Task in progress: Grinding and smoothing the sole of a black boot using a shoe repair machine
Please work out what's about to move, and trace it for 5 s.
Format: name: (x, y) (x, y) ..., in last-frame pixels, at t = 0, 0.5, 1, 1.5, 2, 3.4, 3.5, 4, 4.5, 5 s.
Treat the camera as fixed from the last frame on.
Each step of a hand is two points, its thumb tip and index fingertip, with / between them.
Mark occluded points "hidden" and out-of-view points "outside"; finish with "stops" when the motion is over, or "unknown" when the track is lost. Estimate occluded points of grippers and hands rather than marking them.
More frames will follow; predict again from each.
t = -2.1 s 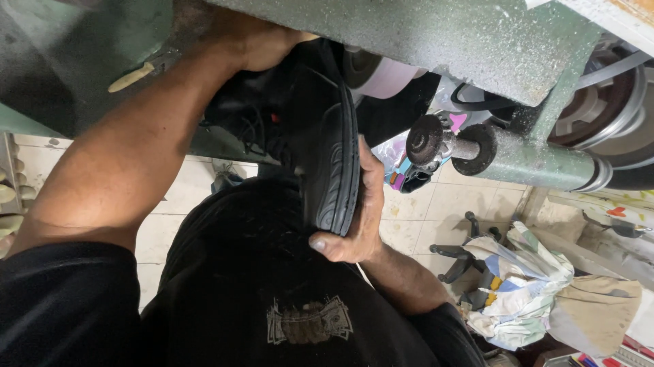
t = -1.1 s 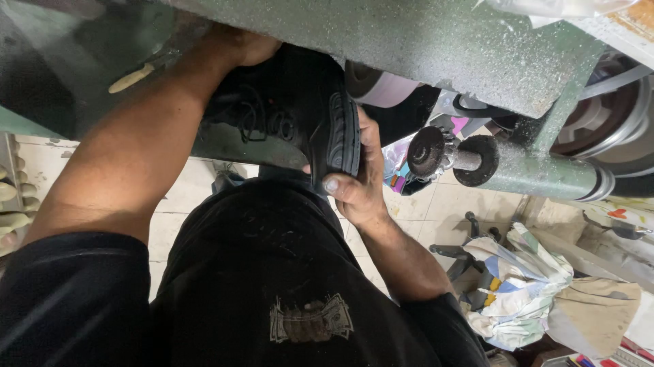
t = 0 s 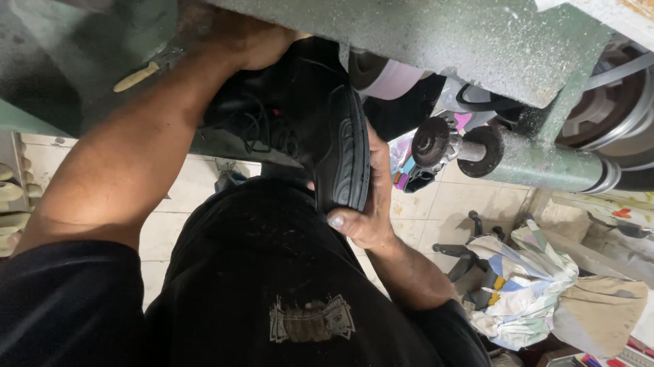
black lace-up boot: (309, 110) (298, 95) (279, 118) (251, 196) (248, 230) (292, 109) (291, 110) (290, 94) (292, 77) (293, 91)
left hand: (277, 115)/(284, 106) (288, 47)/(296, 39) (265, 48)/(257, 28) (257, 176)/(209, 178) (282, 280)/(284, 241) (329, 181)/(325, 129) (331, 182)/(326, 127) (329, 166)/(325, 100) (330, 145)/(327, 73) (325, 159)/(327, 90)
right hand: (325, 220)/(351, 123) (320, 184)/(338, 104) (311, 217)/(333, 147) (294, 251)/(300, 189) (308, 211)/(298, 184) (357, 122)/(344, 88) (357, 120)/(344, 88) (357, 102)/(338, 83) (351, 86)/(339, 83) (352, 100)/(341, 104)

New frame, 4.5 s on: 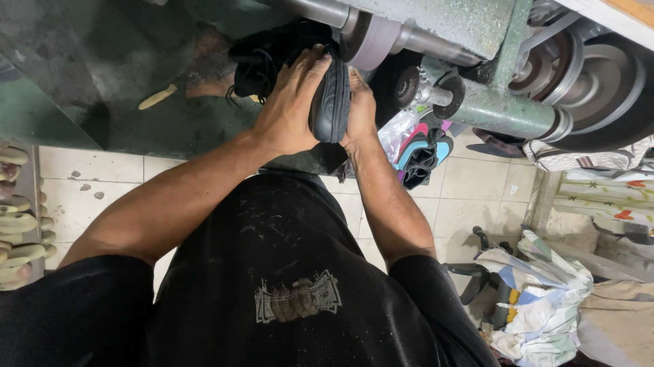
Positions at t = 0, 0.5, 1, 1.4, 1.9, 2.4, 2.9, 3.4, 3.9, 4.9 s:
black lace-up boot: (298, 65) (300, 74) (301, 77) (298, 73) (296, 70) (294, 69) (293, 67) (291, 77) (294, 82) (292, 72)
left hand: (332, 124)/(327, 57) (329, 135)/(328, 68) (335, 149)/(332, 79) (330, 131)/(329, 63) (326, 120)/(326, 51) (323, 113)/(324, 44) (320, 117)/(323, 46) (321, 131)/(327, 64) (321, 134)/(327, 66) (317, 116)/(322, 51)
right hand: (347, 71)/(337, 69) (349, 80)/(340, 83) (355, 84)/(337, 77) (348, 75)/(333, 72) (343, 63)/(328, 62) (339, 54)/(324, 54) (338, 57)/(323, 58) (343, 83)/(328, 85) (341, 81)/(327, 86) (336, 58)/(322, 66)

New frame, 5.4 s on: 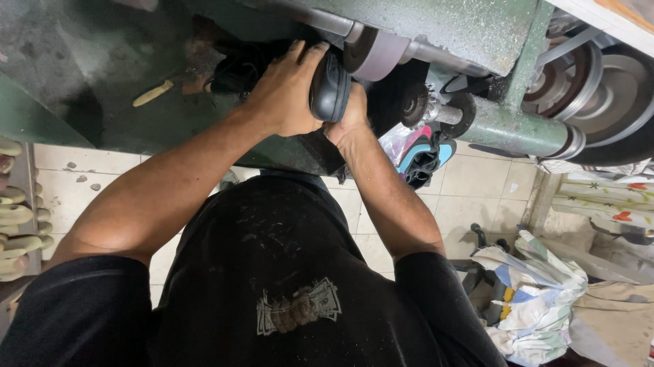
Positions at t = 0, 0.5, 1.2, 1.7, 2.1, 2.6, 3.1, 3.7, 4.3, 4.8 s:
black lace-up boot: (296, 71) (296, 73) (298, 84) (298, 80) (297, 75) (296, 74) (296, 75) (296, 73) (296, 104) (302, 92)
left hand: (323, 117)/(324, 44) (325, 119)/(325, 47) (334, 143)/(333, 91) (333, 135)/(334, 75) (327, 129)/(331, 62) (326, 122)/(331, 55) (323, 116)/(329, 49) (324, 115)/(323, 40) (329, 140)/(323, 75) (332, 132)/(336, 68)
right hand: (345, 51)/(329, 60) (346, 53)/(331, 63) (357, 95)/(338, 85) (350, 89)/(341, 98) (343, 82)/(333, 87) (337, 76)/(324, 79) (336, 70)/(320, 70) (329, 62)/(313, 61) (328, 166)/(344, 94) (331, 160)/(362, 99)

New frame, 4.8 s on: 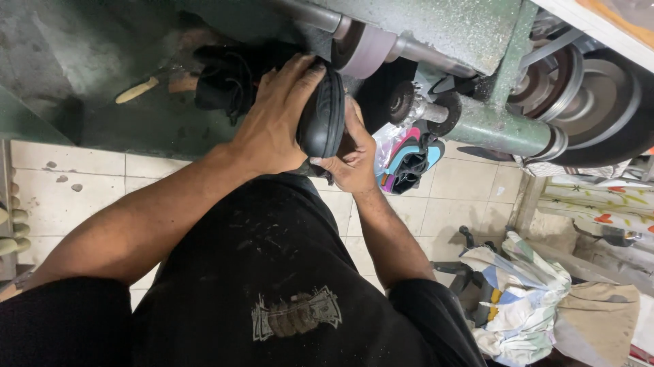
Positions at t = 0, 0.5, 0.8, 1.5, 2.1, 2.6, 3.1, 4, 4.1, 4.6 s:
black lace-up boot: (286, 92) (285, 91) (286, 88) (289, 88) (291, 94) (289, 98) (295, 98) (288, 116) (288, 117) (282, 125)
left hand: (317, 133)/(320, 68) (318, 126)/(317, 58) (312, 122)/(314, 53) (310, 122)/(309, 55) (309, 130)/(312, 55) (307, 130)/(307, 72) (309, 134)/(312, 81) (314, 141)/(318, 100) (314, 141)/(320, 100) (311, 131)/(303, 111)
right hand: (316, 160)/(347, 100) (316, 144)/(341, 86) (312, 132)/(331, 79) (313, 118)/(327, 76) (313, 127)/(327, 84) (314, 119)/(323, 84) (317, 135)/(340, 84) (322, 134)/(340, 84) (322, 137)/(336, 87) (324, 120)/(331, 82)

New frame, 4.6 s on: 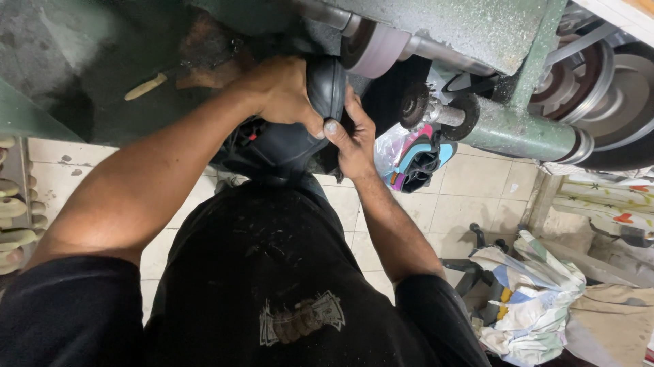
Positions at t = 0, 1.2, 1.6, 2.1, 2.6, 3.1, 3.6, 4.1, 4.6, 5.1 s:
black lace-up boot: (288, 126) (282, 243) (409, 356) outside outside outside outside outside (451, 366) (446, 361)
left hand: (318, 133)/(309, 112) (235, 294)/(235, 235) (312, 328)/(322, 328) (413, 365)/(418, 359) outside outside unknown
right hand: (331, 122)/(339, 81) (323, 276)/(359, 238) outside/(516, 366) outside outside outside unknown

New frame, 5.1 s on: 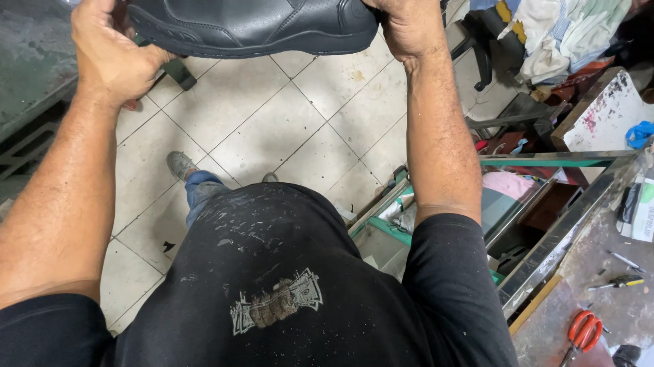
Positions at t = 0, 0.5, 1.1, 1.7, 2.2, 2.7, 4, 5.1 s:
black lace-up boot: (261, 18) (259, 49) (282, 71) (282, 78) (280, 77) (273, 66) outside outside
left hand: (183, 40)/(147, 21) (163, 28)/(164, 43) (158, 20)/(174, 83) (159, 30)/(176, 102) (162, 38)/(186, 78) (199, 31)/(188, 4) outside outside
right hand: outside (354, 90)/(334, 47) (342, 70)/(339, 70) (346, 56)/(355, 72) (343, 65)/(336, 55) (330, 104)/(328, 61) outside outside

